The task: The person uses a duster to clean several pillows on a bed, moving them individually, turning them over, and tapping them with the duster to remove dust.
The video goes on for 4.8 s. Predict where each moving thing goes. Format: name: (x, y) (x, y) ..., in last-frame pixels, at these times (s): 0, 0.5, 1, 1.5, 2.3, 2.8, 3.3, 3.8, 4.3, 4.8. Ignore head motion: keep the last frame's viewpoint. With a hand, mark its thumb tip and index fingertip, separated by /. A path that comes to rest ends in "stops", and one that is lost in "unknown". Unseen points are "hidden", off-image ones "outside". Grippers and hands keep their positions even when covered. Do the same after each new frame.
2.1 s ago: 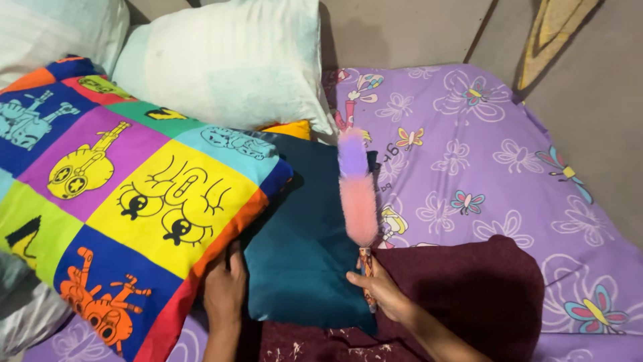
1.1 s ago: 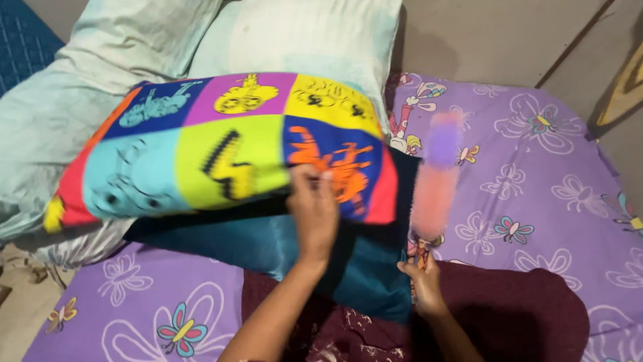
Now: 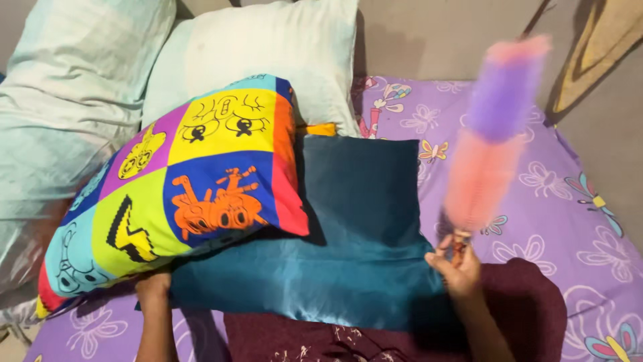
pink and purple duster: (480, 173) (463, 169) hidden hidden (503, 124) (380, 145) (411, 114) (451, 95) (513, 87) (518, 115)
dark teal satin pillow: (311, 241) (326, 242) (507, 191) (496, 57) (442, 118) (446, 110) stops
left hand: (166, 257)/(157, 253) (162, 277)/(152, 278) (290, 255)/(283, 238) (339, 111)/(328, 108) (372, 174)/(361, 150) (372, 216)/(369, 201) (374, 213)/(371, 198) (375, 216)/(372, 200) (374, 217)/(372, 200) (390, 176)/(393, 154)
right hand: (430, 257)/(443, 245) (439, 235)/(445, 228) unknown

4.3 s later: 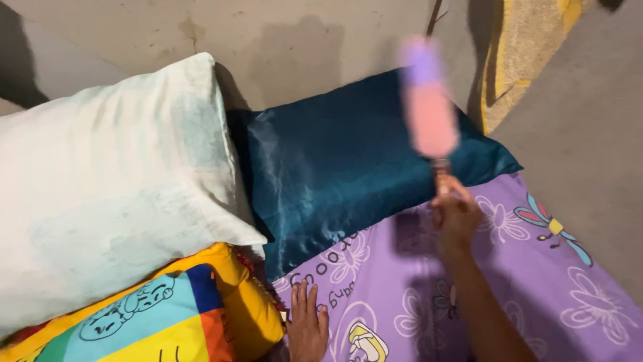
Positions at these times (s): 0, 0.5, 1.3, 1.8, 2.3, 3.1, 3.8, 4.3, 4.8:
pink and purple duster: (430, 116) (447, 148) (329, 196) (451, 139) (444, 135) (459, 130) (476, 134) (497, 134) (504, 132)
dark teal satin pillow: (362, 159) (362, 159) (362, 159) (358, 167) (368, 167) (289, 136) (293, 133) (360, 159) (371, 170)
left hand: (324, 310)/(315, 287) (324, 259)/(318, 232) (312, 266)/(307, 235) (317, 232)/(321, 233) (344, 208)/(361, 229) (304, 137)/(299, 113) (328, 76)/(290, 47) (392, 113)/(371, 109) (352, 102)/(345, 69)
right hand: (431, 199)/(427, 195) (431, 209)/(426, 207) (378, 245)/(375, 229) (421, 216)/(430, 213) (423, 218)/(436, 209) (429, 220)/(447, 211) (437, 217)/(454, 207) (444, 219)/(462, 211) (452, 218)/(473, 209)

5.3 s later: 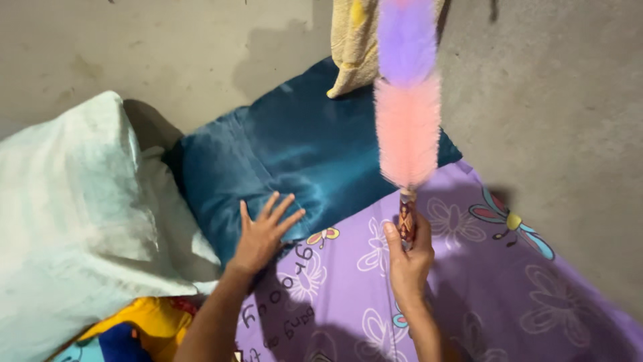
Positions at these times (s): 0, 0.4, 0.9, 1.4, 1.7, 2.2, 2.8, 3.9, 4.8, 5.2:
pink and purple duster: (407, 121) (286, 213) (243, 254) (324, 145) (243, 218) (305, 212) (340, 222) (81, 305) (334, 116) (357, 115)
dark teal satin pillow: (306, 166) (238, 308) stops
multicolored cartoon patchwork pillow: (106, 348) (106, 348) (106, 348) (106, 348) (106, 348) (106, 348) (106, 348) outside (330, 100) (333, 111)
left hand: (295, 247)/(306, 211) (299, 313)/(289, 290) (279, 277)/(263, 256) (280, 285)/(268, 257) (279, 296)/(270, 265) (284, 305)/(273, 279) outside outside (241, 241)/(208, 228) (237, 234)/(238, 233)
right hand: (388, 224)/(407, 209) (335, 259)/(332, 240) (326, 261)/(321, 242) (357, 206)/(354, 198) (318, 225)/(311, 215) (358, 269)/(357, 257) (358, 330)/(364, 326) outside (390, 182)/(390, 155) (370, 195)/(387, 179)

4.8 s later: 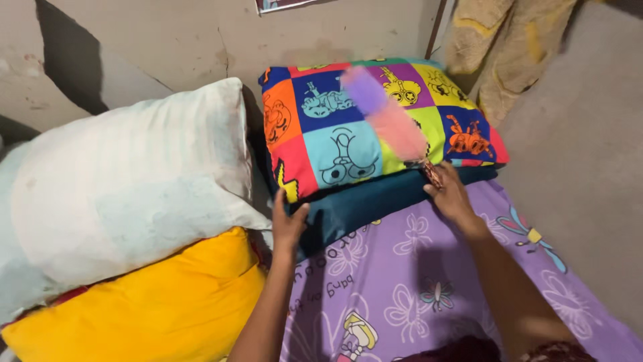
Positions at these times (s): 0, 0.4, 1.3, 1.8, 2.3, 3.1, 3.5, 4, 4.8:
pink and purple duster: (396, 129) (415, 131) (385, 149) (314, 180) (329, 168) (311, 189) (297, 202) (366, 160) (345, 224)
multicolored cartoon patchwork pillow: (377, 126) (372, 137) (362, 141) (358, 142) (358, 141) (352, 142) (351, 143) (355, 145) (357, 135)
left hand: (302, 207)/(277, 193) (292, 207)/(290, 207) (289, 226)/(286, 228) (288, 228)/(286, 228) (288, 225)/(285, 225) (283, 230)/(283, 227) (284, 231)/(284, 230) (285, 231)/(284, 229) (164, 275)/(146, 260)
right hand: (428, 186)/(432, 166) (413, 191)/(426, 183) (402, 197)/(404, 197) (367, 206)/(367, 202) (387, 189)/(387, 188) (371, 205)/(370, 204) (356, 214)/(357, 213) (392, 217)/(390, 219) (380, 286)/(372, 286)

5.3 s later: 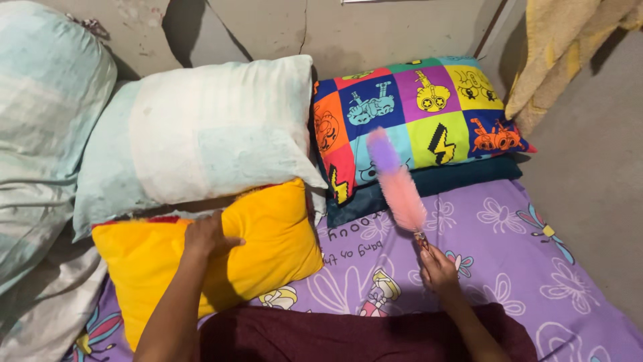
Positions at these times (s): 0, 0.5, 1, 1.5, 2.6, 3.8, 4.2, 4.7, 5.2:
pink and purple duster: (401, 196) (436, 182) (531, 189) (475, 188) outside (518, 69) (475, 76) (531, 77) (468, 79)
yellow pillow with red checkered front: (209, 256) (217, 254) outside (444, 66) (450, 72) (455, 79) (447, 73) stops
left hand: (243, 243)/(218, 214) (271, 241)/(249, 215) (405, 47)/outside (426, 135)/(437, 115) (366, 201)/(364, 190) (370, 121)/(344, 99) (373, 138)/(359, 110) (374, 142)/(362, 113) (374, 146)/(362, 116)
right hand: (424, 254)/(418, 245) (444, 245)/(435, 241) (502, 237)/(485, 230) (465, 241)/(463, 229) (475, 88)/(464, 97) (511, 141)/(512, 128) (473, 143)/(486, 127) (505, 145)/(517, 131) (488, 153)/(490, 138)

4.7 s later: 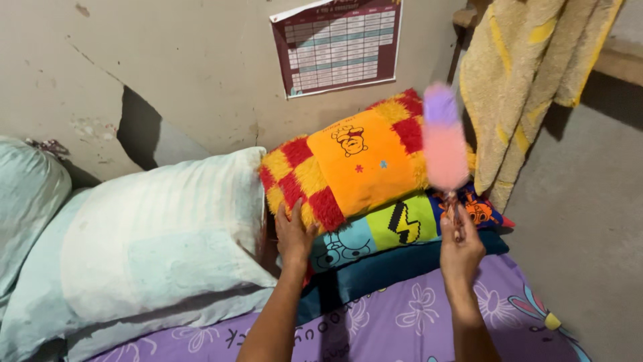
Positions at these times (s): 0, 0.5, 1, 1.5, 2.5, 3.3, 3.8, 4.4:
pink and purple duster: (445, 153) (385, 162) (323, 214) (331, 206) (423, 156) (442, 142) (483, 141) (348, 183)
yellow pillow with red checkered front: (362, 161) (362, 161) (362, 161) (362, 161) (362, 161) (365, 146) (382, 165) (372, 177)
left hand: (317, 227)/(299, 200) (317, 230)/(301, 203) (316, 232)/(299, 204) (312, 227)/(294, 204) (316, 232)/(299, 203) (323, 185)/(312, 162) (271, 134)/(277, 127) (321, 218)/(295, 194)
right hand: (437, 222)/(448, 205) (419, 233)/(422, 216) (387, 256)/(384, 236) (397, 247)/(397, 228) (435, 225)/(439, 210) (437, 232)/(451, 216) (454, 230)/(475, 218) (385, 246)/(389, 229)

